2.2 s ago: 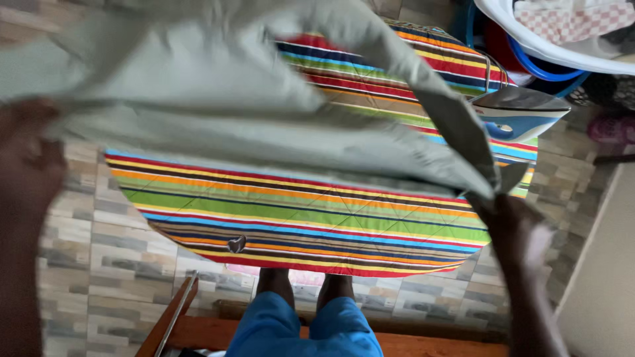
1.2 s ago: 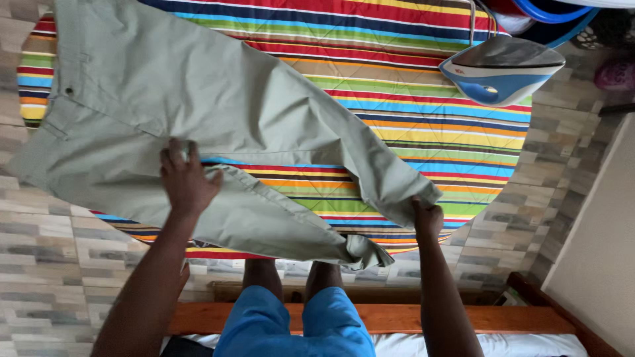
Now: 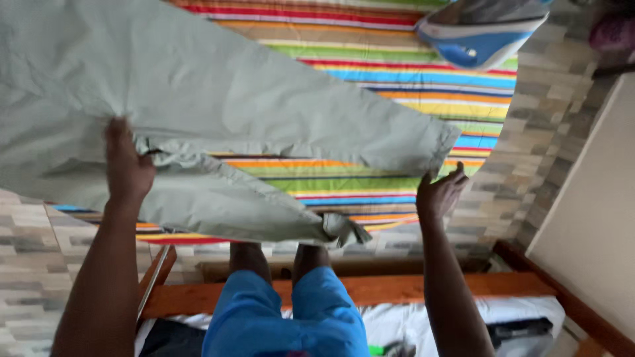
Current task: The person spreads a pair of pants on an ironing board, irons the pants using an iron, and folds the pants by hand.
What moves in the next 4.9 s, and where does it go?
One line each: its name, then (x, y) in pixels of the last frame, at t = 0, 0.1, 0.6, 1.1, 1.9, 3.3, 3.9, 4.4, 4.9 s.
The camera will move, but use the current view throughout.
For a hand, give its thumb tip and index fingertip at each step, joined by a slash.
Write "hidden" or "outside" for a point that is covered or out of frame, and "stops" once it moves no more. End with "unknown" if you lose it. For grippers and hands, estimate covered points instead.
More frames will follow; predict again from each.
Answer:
grey-green pants: (179, 109) (184, 114) (190, 121) (177, 113) (220, 97) (192, 93) (142, 99) (117, 89) (110, 96)
left hand: (150, 159)/(130, 120) (129, 161)/(91, 139) (57, 182)/(67, 188) (12, 191)/(3, 188) outside (135, 156)/(148, 155) (124, 147)/(135, 147) (115, 142)/(127, 142) (100, 138)/(112, 150)
right hand: (430, 173)/(458, 168) (404, 187)/(425, 175) (331, 257)/(323, 241) (329, 292)/(324, 286) (441, 150)/(430, 155) (268, 138)/(261, 110) outside outside outside

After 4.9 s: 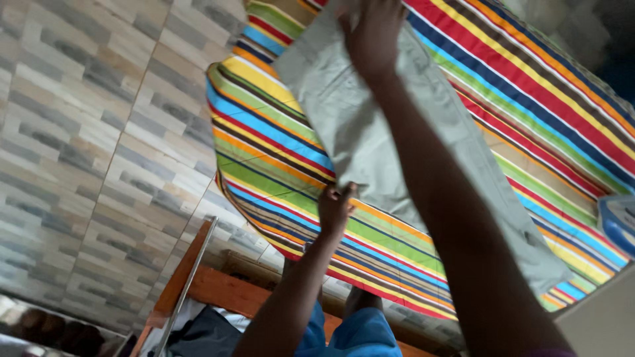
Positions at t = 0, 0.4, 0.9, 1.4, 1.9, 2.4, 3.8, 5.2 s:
grey-green pants: (392, 159) (407, 150) (417, 192) (473, 213) (490, 221) (488, 229) (474, 209) (486, 217)
left hand: (353, 184)/(347, 194) (335, 178)/(325, 178) (318, 202)/(300, 200) (501, 215)/(519, 206) (506, 204)/(517, 203) (520, 225)/(532, 219) (470, 292)/(494, 294) (506, 261)/(527, 238)
right hand: (337, 27)/outside (397, 202)/(423, 178) (521, 280)/(538, 280) (519, 290)/(522, 295) (528, 299)/(529, 303) (527, 293)/(529, 296) (538, 291)/(544, 302) (529, 272)/(546, 259)

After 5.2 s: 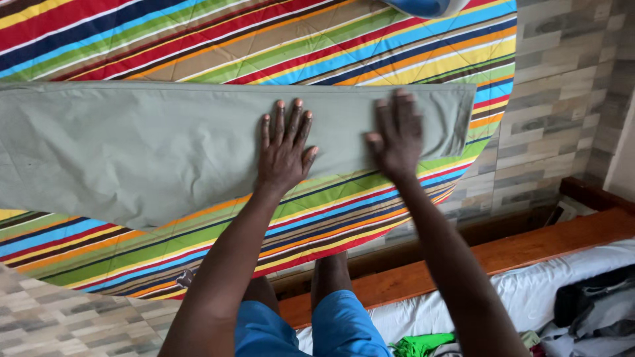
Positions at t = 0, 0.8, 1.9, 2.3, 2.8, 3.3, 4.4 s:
grey-green pants: (203, 144) (191, 140) (92, 145) (107, 136) (85, 147) (87, 144) (80, 140)
left hand: (318, 148)/(307, 111) (252, 179)/(232, 149) outside outside (109, 213)/(121, 208) (182, 192)/(199, 182) (89, 146)/(52, 127)
right hand: (368, 133)/(384, 101) (477, 172)/(488, 170) (107, 278)/(101, 260) (86, 269)/(80, 251) (146, 146)/(138, 133) (150, 102)/(145, 86) (159, 145)/(152, 108)

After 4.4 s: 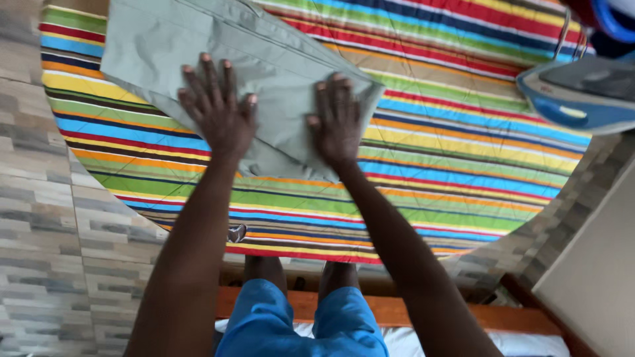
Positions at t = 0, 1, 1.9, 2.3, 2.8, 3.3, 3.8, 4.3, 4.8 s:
grey-green pants: (248, 84) (289, 113) (344, 140) (347, 142) (357, 146) (300, 115) (301, 112) stops
left hand: (255, 93)/(228, 60) (324, 186)/(320, 152) (372, 195)/(379, 167) (365, 210)/(366, 177) (362, 166)/(375, 136) (303, 222)/(295, 207) (287, 206)/(282, 214) (289, 163)/(271, 136) (308, 161)/(291, 128)
right hand: (309, 118)/(323, 85) (373, 187)/(376, 196) (413, 216)/(408, 216) (414, 217)/(410, 222) (416, 225)/(416, 232) (239, 123)/(248, 128) (204, 110)/(215, 112) (280, 123)/(276, 94) (331, 101)/(348, 72)

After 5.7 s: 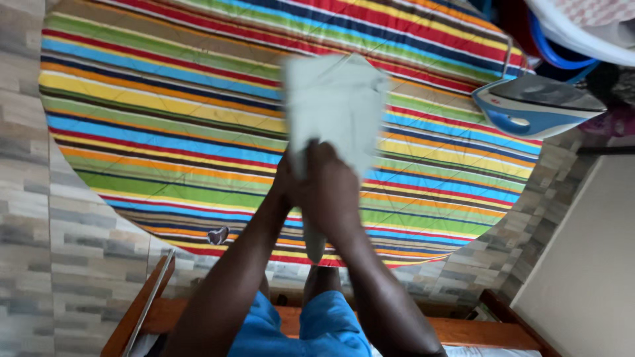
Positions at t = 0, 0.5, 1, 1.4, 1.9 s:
grey-green pants: (332, 129) (311, 156) (306, 161) (314, 179) (285, 211)
left hand: (307, 150)/(314, 137) (247, 178)/(256, 177) (273, 205)/(265, 196) (277, 179)/(265, 153) (235, 229)/(213, 207)
right hand: (292, 177)/(307, 157) (338, 178)/(355, 159) (336, 170)/(345, 169) (346, 181)/(350, 171) (305, 182)/(304, 170)

